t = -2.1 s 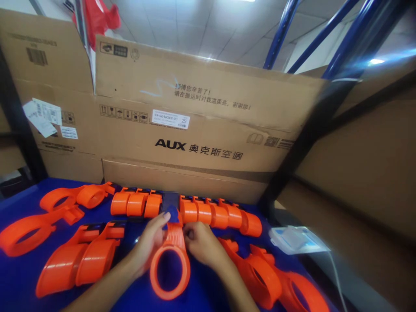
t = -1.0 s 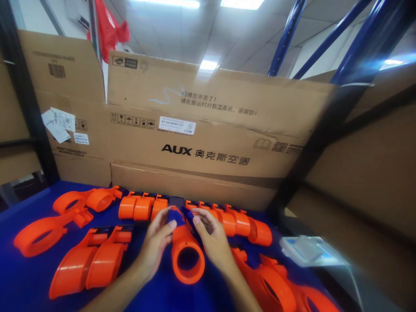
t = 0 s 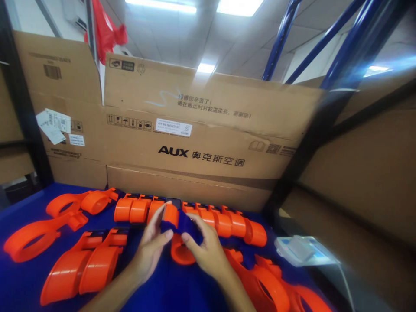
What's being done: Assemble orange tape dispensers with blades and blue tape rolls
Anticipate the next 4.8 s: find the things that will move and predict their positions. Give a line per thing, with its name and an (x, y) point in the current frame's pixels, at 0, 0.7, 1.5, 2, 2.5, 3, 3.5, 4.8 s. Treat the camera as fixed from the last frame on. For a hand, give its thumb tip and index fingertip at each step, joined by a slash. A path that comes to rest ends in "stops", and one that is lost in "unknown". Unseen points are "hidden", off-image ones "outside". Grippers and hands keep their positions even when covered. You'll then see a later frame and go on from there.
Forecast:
orange tape dispenser with blue piece: (180, 235) (171, 225) (174, 229) (80, 193) (95, 206) (98, 218) stops
orange tape dispenser: (39, 237) (39, 237) (39, 237) (39, 237) (39, 237) (39, 237) (38, 235) (174, 259)
left hand: (170, 228)/(167, 205) (171, 224)/(166, 210) (178, 234)/(178, 218) (92, 192)/(96, 188) (104, 208)/(108, 202) (101, 189)/(102, 181) (67, 225)/(64, 214) (185, 227)/(189, 228)
right hand: (182, 233)/(184, 213) (176, 243)/(182, 215) (197, 224)/(184, 212) (205, 215)/(188, 215) (205, 215)/(188, 223) (206, 215)/(190, 222) (202, 217)/(187, 221) (192, 215)/(188, 225)

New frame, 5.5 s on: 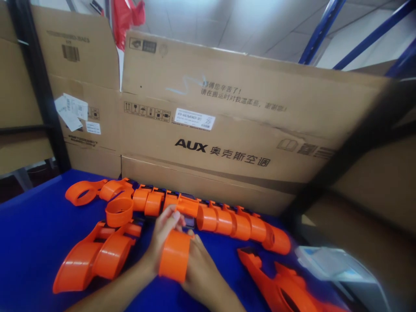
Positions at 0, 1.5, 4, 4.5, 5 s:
orange tape dispenser: (177, 244) (193, 261) hidden (173, 246) (179, 261)
small metal blade: hidden (213, 215) hidden (177, 192) (186, 199)
left hand: (180, 212)/(180, 217) (188, 218)/(187, 228) unknown
right hand: (171, 263)/(166, 249) (217, 216)/(211, 217) (156, 237)/(158, 221) unknown

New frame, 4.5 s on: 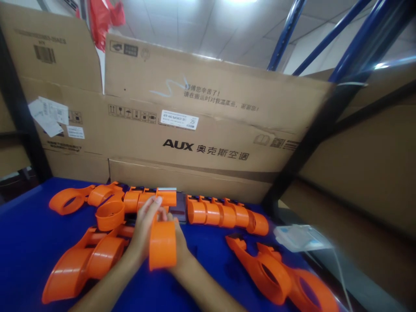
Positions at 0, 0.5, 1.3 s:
orange tape dispenser: (163, 234) (169, 245) (178, 244)
small metal blade: (166, 190) (174, 195) (181, 202)
left hand: (162, 199)/(161, 212) (168, 207)/(166, 215) (181, 215)/(182, 209)

